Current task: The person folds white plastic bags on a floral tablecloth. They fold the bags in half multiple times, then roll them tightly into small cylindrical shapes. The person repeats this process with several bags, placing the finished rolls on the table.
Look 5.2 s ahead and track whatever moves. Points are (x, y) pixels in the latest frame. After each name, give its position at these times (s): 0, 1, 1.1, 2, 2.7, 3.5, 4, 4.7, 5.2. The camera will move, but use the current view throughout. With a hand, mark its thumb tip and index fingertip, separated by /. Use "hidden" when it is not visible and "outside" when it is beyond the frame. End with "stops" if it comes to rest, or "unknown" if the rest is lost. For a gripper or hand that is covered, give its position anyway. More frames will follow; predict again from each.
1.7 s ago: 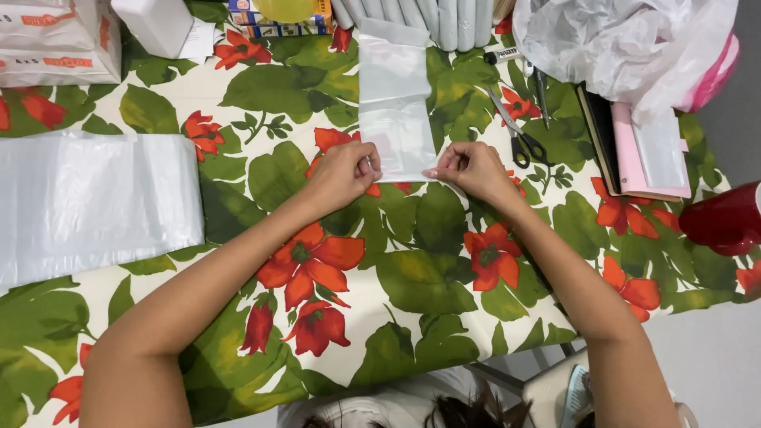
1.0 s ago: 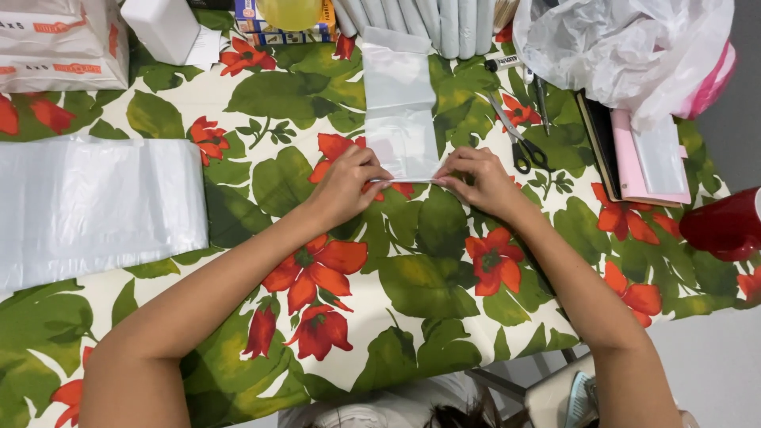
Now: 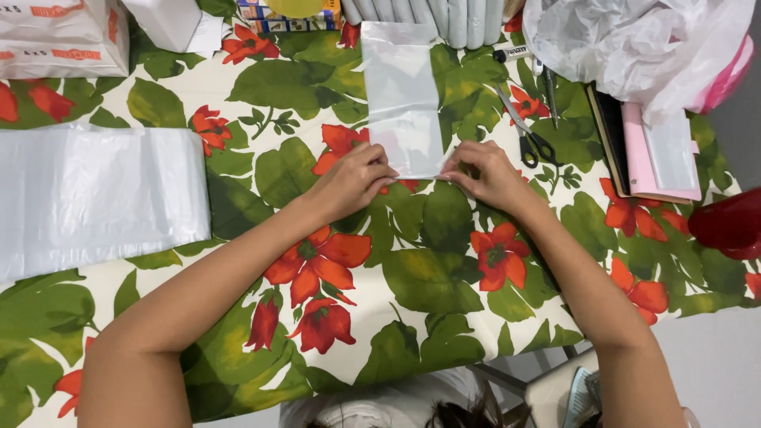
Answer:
left hand: (391, 179)/(392, 178) (382, 174)/(394, 174) (382, 175)/(391, 174) (383, 178)/(388, 176) (376, 167)/(391, 168) (382, 166)/(391, 163) (376, 165)/(387, 167) (376, 174)/(392, 166) (364, 176)/(390, 167)
right hand: (440, 177)/(444, 173) (437, 172)/(437, 165) (435, 168)/(437, 164) (434, 174)/(438, 167) (433, 170)/(436, 165) (435, 173)/(437, 164) (439, 161)/(439, 159) (462, 171)/(446, 140) (435, 172)/(432, 168)

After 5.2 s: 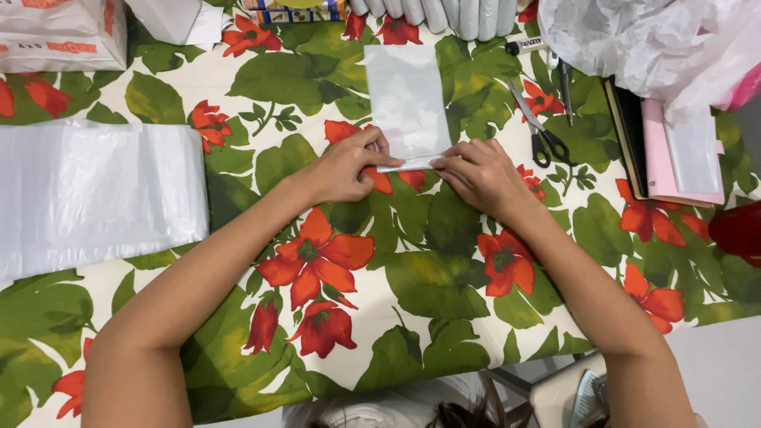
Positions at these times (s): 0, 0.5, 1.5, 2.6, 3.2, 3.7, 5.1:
left hand: (367, 174)/(395, 164) (373, 175)/(395, 164) (387, 162)/(392, 161) (389, 166)/(392, 167) (389, 166)/(397, 161) (392, 167)/(392, 160) (389, 157)/(395, 149)
right hand: (442, 170)/(438, 166) (442, 170)/(442, 164) (443, 163)/(442, 161) (446, 163)/(448, 155) (443, 164)/(446, 162) (447, 162)/(447, 157) (447, 159)/(450, 148)

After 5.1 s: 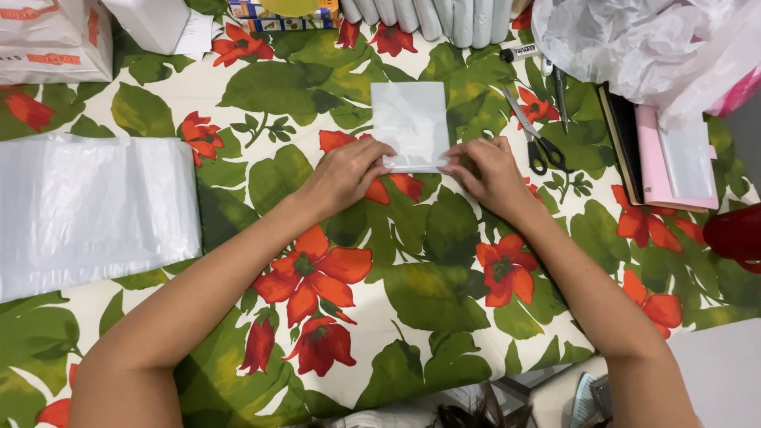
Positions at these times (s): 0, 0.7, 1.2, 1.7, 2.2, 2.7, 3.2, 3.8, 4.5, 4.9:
left hand: (386, 168)/(391, 159) (388, 172)/(389, 174) (383, 172)/(390, 169) (379, 178)/(381, 177) (376, 179)/(375, 173) (377, 171)/(375, 170) (375, 163)/(382, 162) (370, 166)/(372, 168) (363, 164)/(377, 161) (363, 164)/(379, 161)
right hand: (444, 168)/(447, 158) (445, 175)/(447, 170) (440, 173)/(441, 170) (441, 172)/(441, 162) (439, 176)/(441, 169) (440, 166)/(444, 160) (438, 163)/(437, 160) (437, 162)/(438, 161) (461, 160)/(449, 131) (447, 173)/(435, 142)

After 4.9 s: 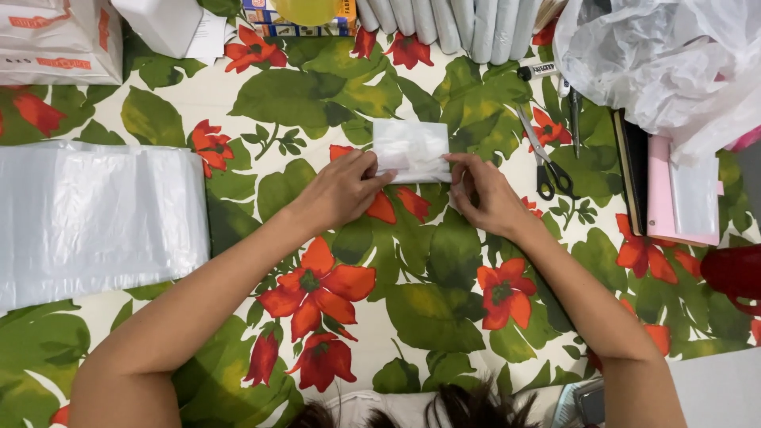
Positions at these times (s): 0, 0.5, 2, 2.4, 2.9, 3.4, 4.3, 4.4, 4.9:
left hand: (373, 182)/(389, 180) (374, 183)/(390, 179) (385, 177)/(391, 171) (387, 188)/(385, 182) (383, 175)/(386, 178) (388, 188)/(387, 179) (380, 168)/(380, 173) stops
right hand: (456, 194)/(446, 163) (449, 191)/(447, 158) (446, 175)/(442, 175) (442, 181)/(447, 170) (446, 175)/(446, 174) (445, 169)/(447, 165) (444, 167)/(448, 164) (444, 166)/(447, 162) (441, 176)/(442, 170)

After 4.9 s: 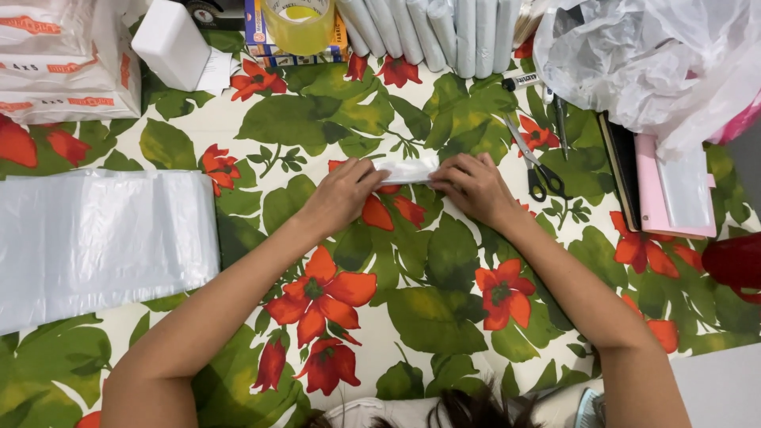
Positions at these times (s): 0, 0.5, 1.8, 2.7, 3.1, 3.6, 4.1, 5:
white plastic bag: (405, 171) (406, 176) (405, 179) (408, 180) (432, 175) (429, 159) (427, 153) (411, 117)
left hand: (375, 183)/(381, 182) (378, 185)/(379, 185) (374, 178)/(375, 182) (389, 188)/(389, 162) (416, 176)/(418, 175) (436, 156)/(434, 146) (437, 173)/(433, 153) (417, 117)/(413, 102)
right hand: (433, 182)/(433, 177) (436, 176)/(438, 175) (436, 173)/(435, 172) (437, 176)/(442, 168) (441, 176)/(443, 169) (465, 135)/(463, 106) (437, 118)/(444, 101) (401, 183)/(418, 128)

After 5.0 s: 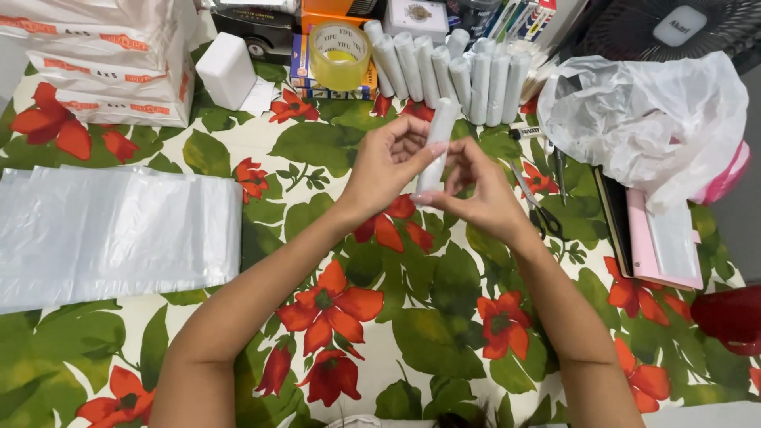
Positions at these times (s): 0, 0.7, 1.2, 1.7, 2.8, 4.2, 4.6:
white plastic bag: (436, 149) (415, 128) (416, 134) (413, 127) (426, 142) (442, 165) (437, 174)
left hand: (443, 149)/(439, 137) (422, 120)/(415, 111) (417, 118)/(407, 108) (402, 108)/(397, 108) (417, 132)/(406, 117) (414, 165)/(423, 160) (413, 186)/(424, 177)
right hand: (422, 204)/(440, 160) (461, 145)/(445, 128) (450, 147)/(452, 142) (502, 126)/(467, 134) (464, 137)/(460, 133) (454, 179)/(448, 162) (460, 178)/(447, 168)

